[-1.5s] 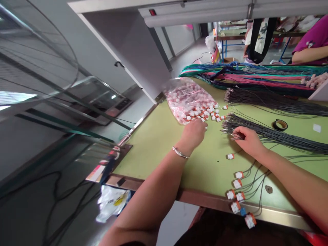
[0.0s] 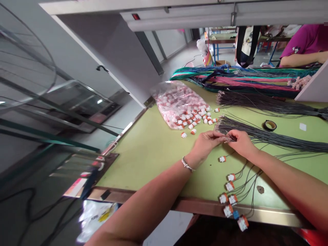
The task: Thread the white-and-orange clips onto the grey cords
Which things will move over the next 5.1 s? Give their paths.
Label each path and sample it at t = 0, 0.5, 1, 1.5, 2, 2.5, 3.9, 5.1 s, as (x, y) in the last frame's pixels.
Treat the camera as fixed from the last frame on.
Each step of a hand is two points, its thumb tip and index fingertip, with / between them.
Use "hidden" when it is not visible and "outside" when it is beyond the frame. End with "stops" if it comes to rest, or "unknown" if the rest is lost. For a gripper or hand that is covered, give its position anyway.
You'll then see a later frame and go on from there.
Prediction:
white-and-orange clip: (225, 139) (225, 139) (224, 141) (224, 139) (220, 157) stops
white-and-orange clip: hidden hidden hidden hidden hidden (201, 131) (222, 140) (224, 149)
grey cord: (231, 140) (231, 140) (231, 140) (230, 139) (230, 147) (230, 147) hidden hidden
grey cord: hidden hidden hidden hidden (229, 137) (231, 135) (229, 142) (234, 146)
left hand: (225, 139)/(224, 137) (226, 140)/(223, 139) (224, 140)/(222, 139) (226, 140)/(224, 140) (205, 135)/(205, 132) (204, 133)/(204, 133) (224, 142)/(223, 139) (229, 153)/(228, 151)
right hand: (227, 141)/(227, 142) (228, 142)/(229, 142) (228, 142)/(229, 142) (227, 142)/(229, 142) (225, 140)/(225, 138) (228, 139)/(229, 139) (226, 143)/(225, 144) (228, 135)/(228, 135)

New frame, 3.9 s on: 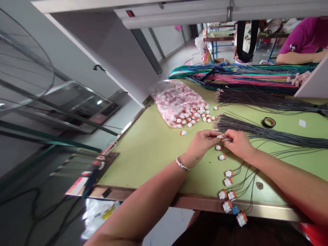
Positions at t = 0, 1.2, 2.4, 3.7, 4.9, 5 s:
white-and-orange clip: (220, 137) (220, 147) (218, 148) stops
white-and-orange clip: (183, 133) (183, 133) (216, 134) (221, 136) stops
grey cord: hidden (230, 128) (228, 134) stops
left hand: (223, 140)/(222, 136) (227, 151)/(227, 149) (217, 133)/(217, 130) (222, 136)/(219, 135) stops
right hand: (225, 141)/(224, 142) (226, 133)/(227, 133) (227, 136)/(228, 138) stops

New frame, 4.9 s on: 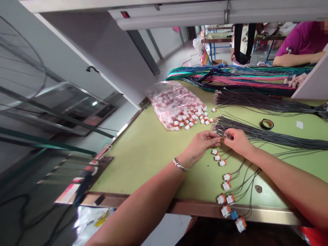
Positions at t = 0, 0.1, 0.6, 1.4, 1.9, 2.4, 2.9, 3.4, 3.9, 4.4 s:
white-and-orange clip: (220, 140) (220, 140) (222, 142) (213, 151) stops
white-and-orange clip: hidden hidden hidden (190, 123) (208, 130) (217, 135) (219, 137) (220, 138) (220, 137) (224, 159)
grey cord: hidden hidden hidden (229, 132) (230, 132) (228, 135) (226, 139) (228, 138) (227, 137) (233, 152)
left hand: (221, 139)/(218, 138) (222, 139)/(219, 138) (224, 142)/(220, 141) (190, 127)/(191, 127) (208, 133)/(208, 129) (218, 136)/(219, 133) (220, 139)/(220, 138) (222, 139)/(221, 138) (223, 139)/(222, 138) (222, 152)/(223, 155)
right hand: (225, 140)/(226, 141) (225, 141)/(226, 142) (225, 142)/(226, 142) (225, 137)/(227, 138) (227, 137)/(228, 137) (226, 139)/(227, 139) (226, 142)/(225, 140) (224, 141)/(225, 141) (224, 141)/(224, 141) (226, 133)/(226, 132)

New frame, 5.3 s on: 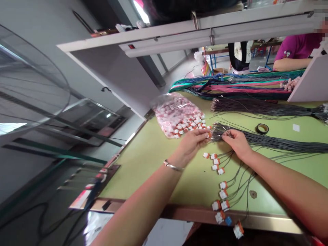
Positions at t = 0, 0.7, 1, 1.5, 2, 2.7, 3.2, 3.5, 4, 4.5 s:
white-and-orange clip: (209, 133) (209, 140) (210, 140) (212, 143) (210, 141) (212, 145) (204, 154) stops
white-and-orange clip: hidden hidden hidden hidden hidden hidden (209, 128) (204, 124) (208, 140) (212, 143)
grey cord: (226, 135) (223, 139) (224, 141) (223, 146) (223, 144) (222, 145) hidden hidden hidden hidden
grey cord: hidden hidden hidden hidden hidden hidden (226, 136) (225, 134) (223, 138) (222, 142)
left hand: (210, 134)/(210, 131) (213, 140)/(214, 141) (214, 139)/(214, 141) (218, 140)/(215, 144) (216, 139)/(214, 143) (219, 144)/(216, 147) (212, 131)/(214, 128) (207, 125)/(209, 121) (209, 138)/(209, 138) (213, 145)/(213, 141)
right hand: (222, 137)/(225, 139) (221, 141)/(223, 144) (223, 144)/(223, 145) (221, 147)/(221, 147) (222, 147)/(222, 146) (220, 149)/(221, 148) (221, 139)/(222, 138) (223, 135)/(223, 139) (220, 138)/(222, 142) (220, 144)/(223, 148)

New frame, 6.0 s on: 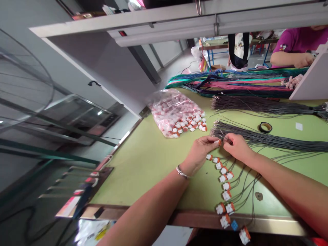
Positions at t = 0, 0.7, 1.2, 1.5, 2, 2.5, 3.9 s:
white-and-orange clip: (218, 142) (221, 143) (207, 157) stops
white-and-orange clip: hidden hidden hidden (204, 129) (202, 133) (217, 141) (216, 142)
left hand: (221, 144)/(218, 141) (223, 145)/(220, 142) (213, 147)/(215, 147) (206, 132)/(210, 131) (205, 134)/(207, 131) (217, 143)/(219, 142) (218, 142)/(217, 140)
right hand: (224, 144)/(227, 146) (223, 144)/(225, 146) (223, 141)/(223, 139) (223, 138)/(220, 139) (225, 139)/(225, 140) (223, 143)/(223, 144) (226, 143)/(225, 144)

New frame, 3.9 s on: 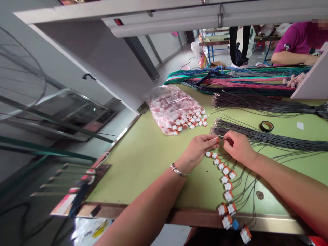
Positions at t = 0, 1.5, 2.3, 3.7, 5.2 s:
white-and-orange clip: (217, 140) (220, 145) (212, 149) hidden hidden
white-and-orange clip: (205, 124) (205, 124) (204, 123) (214, 140) (218, 142)
grey cord: hidden hidden (228, 137) (225, 139) (226, 143)
left hand: (219, 140)/(219, 138) (224, 143)/(221, 142) (205, 129)/(205, 128) (217, 136)/(217, 142) (219, 140)/(219, 142)

